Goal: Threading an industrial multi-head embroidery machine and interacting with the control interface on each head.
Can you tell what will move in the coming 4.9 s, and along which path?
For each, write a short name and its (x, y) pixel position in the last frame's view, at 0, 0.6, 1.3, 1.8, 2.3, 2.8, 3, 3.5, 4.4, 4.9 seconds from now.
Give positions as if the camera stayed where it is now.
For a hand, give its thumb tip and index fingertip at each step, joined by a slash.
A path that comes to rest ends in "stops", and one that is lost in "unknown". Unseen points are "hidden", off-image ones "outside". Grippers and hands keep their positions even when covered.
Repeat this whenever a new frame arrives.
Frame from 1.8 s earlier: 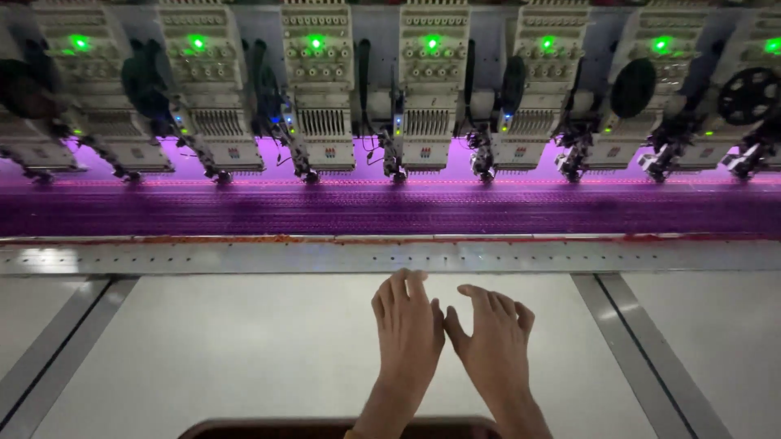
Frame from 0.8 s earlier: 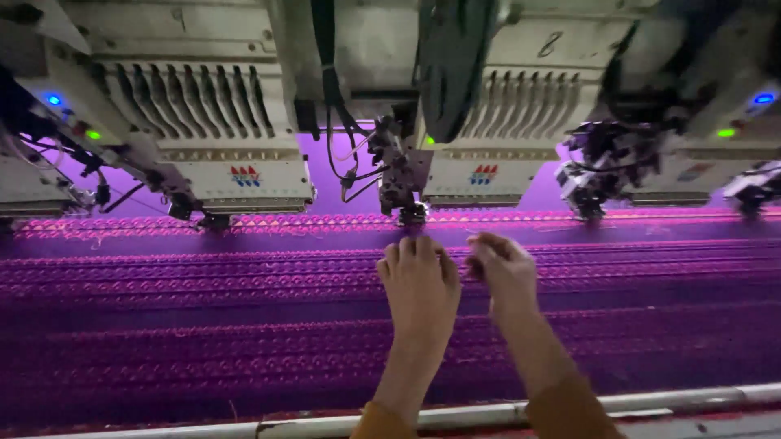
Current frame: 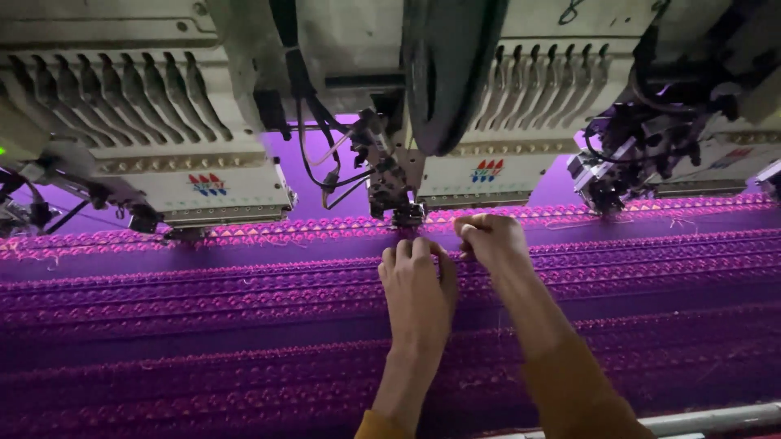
thin pink thread: (459, 239) (511, 220) (510, 222) (517, 218) (492, 233) (478, 230) (460, 221) (449, 222) (522, 218) (512, 213)
left hand: (439, 259)/(438, 260) (458, 258)/(446, 263) (453, 254)/(442, 264) (447, 258)/(443, 264) (450, 259)/(447, 260) (440, 254)/(437, 251) (435, 254)/(432, 250) (436, 257)/(431, 256) (452, 257)/(446, 249) (449, 256)/(443, 248)
right hand: (461, 234)/(458, 225) (542, 223)/(535, 210) (524, 218)/(524, 220) (532, 212)/(529, 220) (510, 219)/(507, 222) (483, 221)/(494, 217) (460, 215)/(476, 212) (453, 216)/(471, 217) (542, 210)/(531, 217) (520, 214)/(520, 212)

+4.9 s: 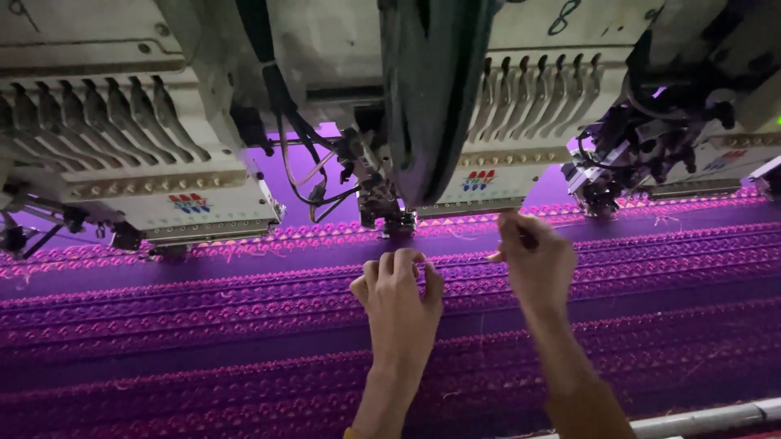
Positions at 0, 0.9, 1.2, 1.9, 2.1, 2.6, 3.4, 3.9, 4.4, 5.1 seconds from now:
thin pink thread: (495, 222) (513, 218) (519, 215) hidden hidden hidden hidden hidden hidden hidden
thin pink thread: hidden hidden hidden hidden hidden hidden (302, 240) (309, 232) (334, 282) (404, 318)
left hand: (430, 270)/(425, 261) (428, 270)/(425, 269) (430, 270)/(426, 271) (398, 308)/(392, 305) (300, 361)/(303, 358) (352, 319)/(349, 314) (284, 260)/(286, 259) (299, 245)/(299, 253) (312, 315)/(319, 301) (400, 318)/(414, 329)
right hand: (503, 223)/(504, 221) (527, 210)/(525, 212) (532, 210)/(529, 210) (459, 303)/(464, 297) (368, 334)/(368, 323) (393, 256)/(400, 266) (424, 237)/(425, 240) (425, 237)/(426, 240) (424, 238)/(423, 236) (433, 342)/(431, 357)

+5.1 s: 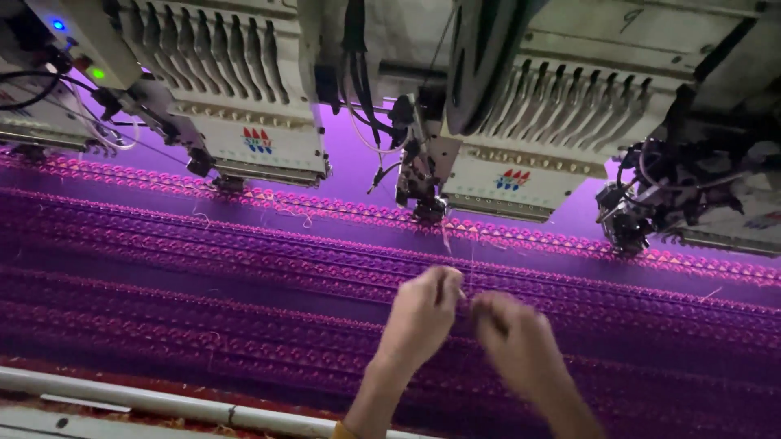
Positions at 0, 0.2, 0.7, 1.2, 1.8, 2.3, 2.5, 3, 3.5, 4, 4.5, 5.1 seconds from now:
thin pink thread: (456, 280) (459, 281) (472, 301) (463, 308) (459, 310) (447, 302) (445, 300) (444, 286) (457, 281) (461, 280) (462, 295) (454, 278)
left hand: (454, 278)/(462, 293) (453, 278)/(466, 280) (471, 290)/(484, 303) (466, 278)/(465, 302) (461, 280)/(456, 307) (438, 269)/(434, 288) (437, 267)/(443, 286) (435, 266)/(447, 278) (456, 278)/(458, 271) (450, 274)/(462, 274) (459, 282)/(469, 294) (449, 269)/(457, 284)
right hand: (476, 310)/(470, 324) (457, 420)/(450, 428) (482, 212)/(483, 215) (486, 213)/(489, 223) (486, 213)/(482, 212) (496, 251)/(508, 243) (484, 229)/(486, 228) (482, 229)/(492, 231) (481, 294)/(504, 299) (473, 302)/(467, 294) (465, 213)/(463, 214) (467, 234)/(472, 264)

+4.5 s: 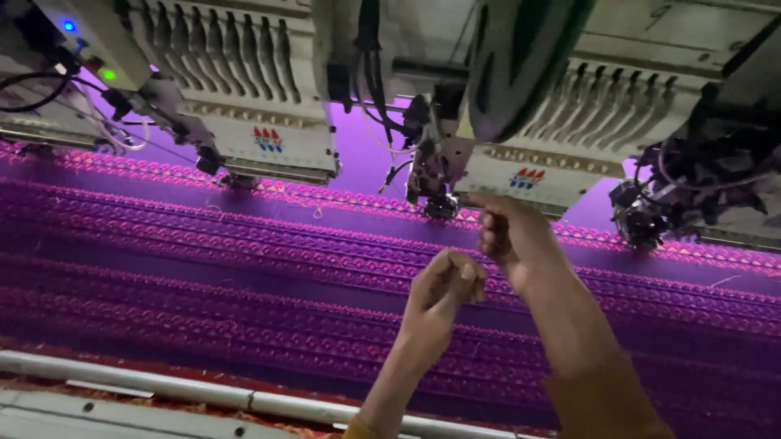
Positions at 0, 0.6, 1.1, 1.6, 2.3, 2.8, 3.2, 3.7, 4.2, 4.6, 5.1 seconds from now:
thin pink thread: (473, 280) (465, 264) hidden hidden hidden hidden hidden hidden hidden hidden hidden
thin pink thread: hidden hidden hidden (336, 219) (344, 208) (342, 209) (339, 212) (333, 227) (256, 213) (236, 207) (243, 206)
left hand: (471, 268)/(480, 280) (460, 255)/(468, 269) (324, 223)/(322, 217) (324, 234)/(323, 234) (322, 219)/(325, 217) (323, 220)/(323, 215) (316, 223)/(317, 216) (326, 243)/(325, 244) (259, 235)/(264, 237) (241, 217)/(253, 226) (251, 218)/(257, 224)
right hand: (476, 200)/(473, 201) (478, 220)/(482, 250) (347, 233)/(339, 222) (359, 230)/(357, 210) (361, 209)/(362, 198) (362, 208)/(360, 206) (357, 206)/(359, 206) (344, 240)/(340, 242) (311, 212)/(310, 209) (326, 187)/(326, 191) (312, 186)/(316, 184)

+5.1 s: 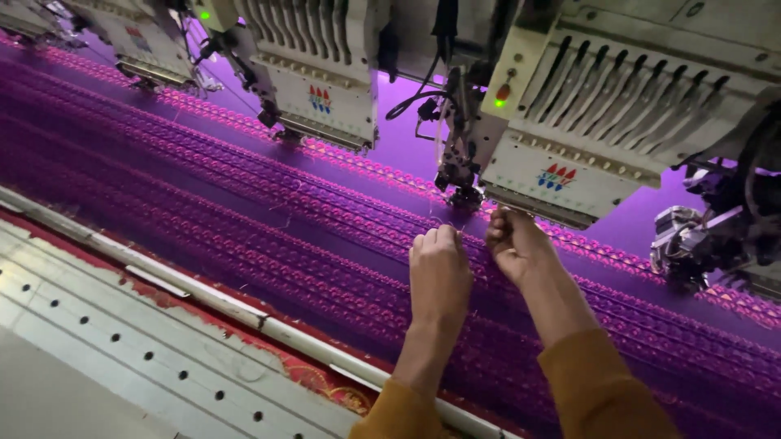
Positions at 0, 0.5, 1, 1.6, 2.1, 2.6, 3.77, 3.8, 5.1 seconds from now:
thin pink thread: (449, 224) (460, 228) (491, 255) (494, 232) (502, 238) (480, 232) (424, 177) (423, 179) hidden
left hand: (457, 238)/(457, 244) (455, 236)/(457, 244) (503, 256)/(487, 267) (481, 237)/(495, 257) (499, 238)/(509, 249) (475, 234)/(485, 245) (423, 176)/(422, 181) (421, 178)/(419, 184) (409, 239)/(414, 247)
right hand: (497, 213)/(503, 213) (493, 215)/(493, 225) (495, 324)/(488, 318) (513, 214)/(503, 211) (515, 194)/(515, 205) (501, 206)/(491, 192) (472, 251)/(453, 237) (472, 252)/(453, 237) (460, 257)/(443, 252)

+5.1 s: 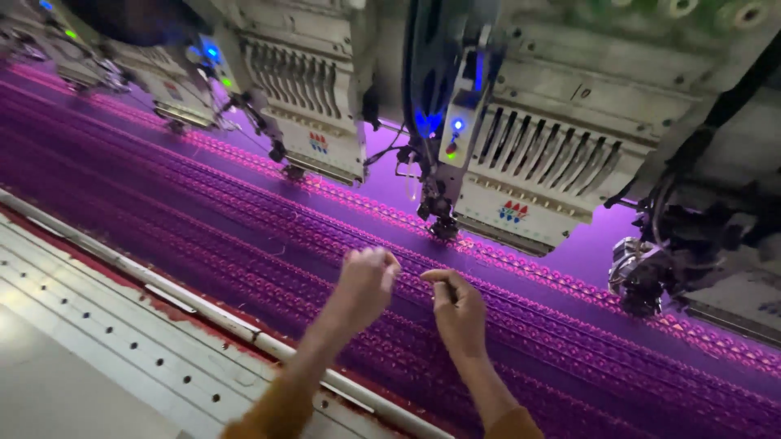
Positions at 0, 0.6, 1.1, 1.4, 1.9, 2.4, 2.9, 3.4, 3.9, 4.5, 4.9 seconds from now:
left hand: (392, 265)/(397, 273) outside unknown
right hand: (437, 282)/(421, 277) outside unknown

